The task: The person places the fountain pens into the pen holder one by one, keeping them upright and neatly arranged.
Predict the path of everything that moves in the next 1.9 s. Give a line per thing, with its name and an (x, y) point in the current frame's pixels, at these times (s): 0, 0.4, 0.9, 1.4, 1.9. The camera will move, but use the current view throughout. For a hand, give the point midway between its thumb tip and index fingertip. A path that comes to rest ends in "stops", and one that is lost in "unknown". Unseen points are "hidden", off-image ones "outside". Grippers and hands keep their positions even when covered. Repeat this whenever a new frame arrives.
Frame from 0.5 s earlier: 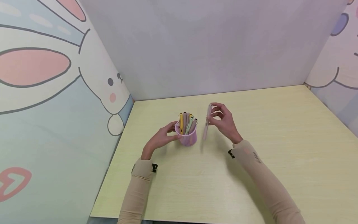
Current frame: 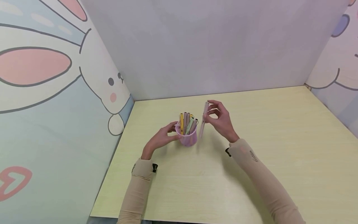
pale lilac fountain pen: (204, 119) (202, 117) (199, 116) (197, 117) (193, 121)
right hand: (207, 109) (205, 107) (203, 106) (200, 108) (196, 111)

